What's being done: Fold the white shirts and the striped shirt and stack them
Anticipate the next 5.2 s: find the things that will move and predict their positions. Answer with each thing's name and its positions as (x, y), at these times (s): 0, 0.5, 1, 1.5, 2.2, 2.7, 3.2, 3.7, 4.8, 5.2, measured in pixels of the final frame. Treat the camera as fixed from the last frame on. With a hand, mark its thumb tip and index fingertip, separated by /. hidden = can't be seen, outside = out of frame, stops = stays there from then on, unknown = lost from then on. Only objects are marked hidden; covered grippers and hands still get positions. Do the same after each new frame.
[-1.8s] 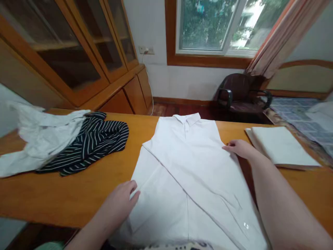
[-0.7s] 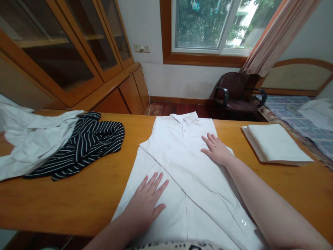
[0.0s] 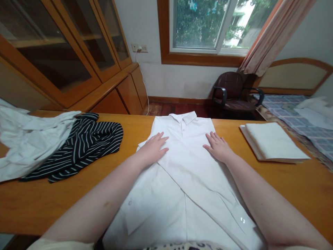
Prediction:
left hand: (167, 149)/(168, 138) (165, 151)/(164, 140) (171, 121)/(164, 119) (170, 121)/(168, 123) (172, 122)/(172, 118) (163, 121)/(165, 117) (168, 124)/(172, 121) (168, 123)/(167, 121) (158, 121)/(160, 116) (153, 129)/(154, 127)
right hand: (204, 145)/(207, 135) (204, 150)/(207, 140) (196, 129)/(201, 127) (197, 122)/(198, 119) (194, 124)/(194, 123) (198, 122)/(198, 121) (196, 125)/(194, 120) (200, 123)/(198, 121) (216, 119)/(217, 120) (217, 132)/(217, 131)

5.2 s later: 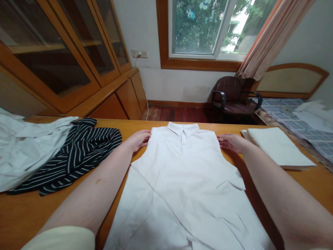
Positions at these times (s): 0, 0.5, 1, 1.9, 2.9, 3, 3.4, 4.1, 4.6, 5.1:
white collared button-up shirt: (184, 189) (184, 186) (183, 185) (183, 180) (183, 185) stops
left hand: (153, 135)/(153, 132) (155, 134)/(152, 134) (151, 129)/(150, 127) (153, 134)/(152, 132) (148, 147)/(145, 148) (148, 149)/(144, 150) (147, 146)/(143, 153) (142, 139)/(140, 141) (154, 142)/(155, 142) (156, 160)/(160, 147)
right hand: (219, 137)/(218, 136) (213, 136)/(217, 136) (219, 132)/(223, 135) (212, 138)/(212, 140) (219, 151)/(221, 154) (220, 152)/(222, 154) (218, 150)/(223, 154) (220, 140)/(222, 143) (215, 137)/(214, 140) (211, 155)/(208, 144)

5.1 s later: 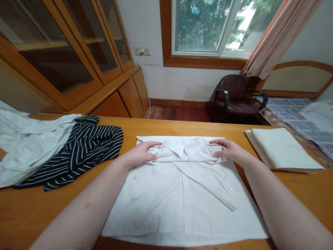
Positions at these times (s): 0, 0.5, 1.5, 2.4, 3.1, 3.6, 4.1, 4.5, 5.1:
left hand: (157, 159)/(161, 146) (160, 150)/(162, 148) (160, 173)/(169, 171) (174, 204)/(185, 174) (176, 175)/(177, 176) (180, 178)/(179, 170) (172, 162)/(174, 148) (158, 148)/(158, 137) (160, 144)/(155, 132)
right hand: (213, 155)/(210, 144) (208, 155)/(210, 158) (211, 173)/(209, 170) (202, 195)/(197, 183) (197, 174)/(196, 176) (190, 178)/(189, 170) (196, 159)/(197, 144) (210, 146)/(214, 137) (204, 150)/(205, 136)

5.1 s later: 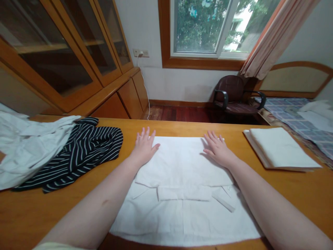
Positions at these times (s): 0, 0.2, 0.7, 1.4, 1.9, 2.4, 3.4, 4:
white collared button-up shirt: (184, 185) (184, 185) (184, 182) (182, 172) (183, 171) (183, 171) (183, 171) (183, 166)
left hand: (159, 145)/(154, 133) (167, 156)/(169, 143) (157, 143)/(157, 134) (158, 158)/(159, 147) (157, 150)/(157, 140) (164, 138)/(161, 130) (154, 135)/(154, 128) (142, 141)/(145, 140)
right hand: (203, 150)/(204, 137) (195, 160)/(191, 145) (203, 147)/(204, 136) (200, 162)/(202, 147) (198, 157)/(202, 142) (196, 137)/(201, 128) (208, 136)/(210, 130) (225, 143)/(222, 142)

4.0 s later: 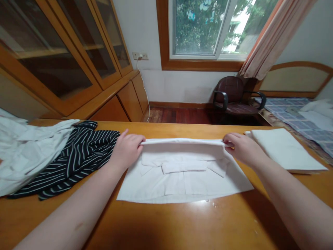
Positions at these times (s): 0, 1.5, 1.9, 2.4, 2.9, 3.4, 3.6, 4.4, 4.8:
white collared button-up shirt: (184, 169) (184, 172) (184, 157) (184, 150) (184, 150) (184, 154) stops
left hand: (142, 144)/(145, 143) (187, 196)/(186, 189) unknown
right hand: (227, 145)/(224, 144) (198, 189)/(192, 187) (196, 168)/(189, 165) (198, 164)/(192, 163) (194, 166)/(189, 162) (191, 170)/(188, 172) (190, 171)/(190, 171) (226, 140)/(226, 145) (228, 146)/(231, 156)

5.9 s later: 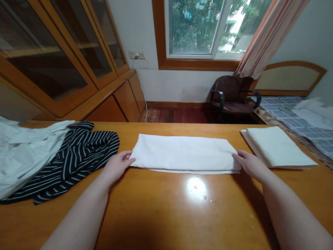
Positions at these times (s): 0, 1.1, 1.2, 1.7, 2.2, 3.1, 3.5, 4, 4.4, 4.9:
left hand: (138, 158)/(134, 154) (139, 161)/(138, 157) (139, 162)/(137, 157) (136, 163)/(129, 167) (134, 163)/(128, 166) (132, 168)/(127, 167) (160, 155)/(156, 143) (178, 156)/(174, 143) (157, 148)/(151, 138) (202, 153)/(198, 142)
right hand: (232, 155)/(233, 160) (228, 162)/(234, 163) (229, 164)/(233, 163) (231, 163)/(236, 165) (232, 163)/(235, 164) (233, 165)/(232, 164) (201, 149)/(202, 142) (178, 152)/(181, 140) (200, 149)/(207, 139) (205, 148)/(213, 140)

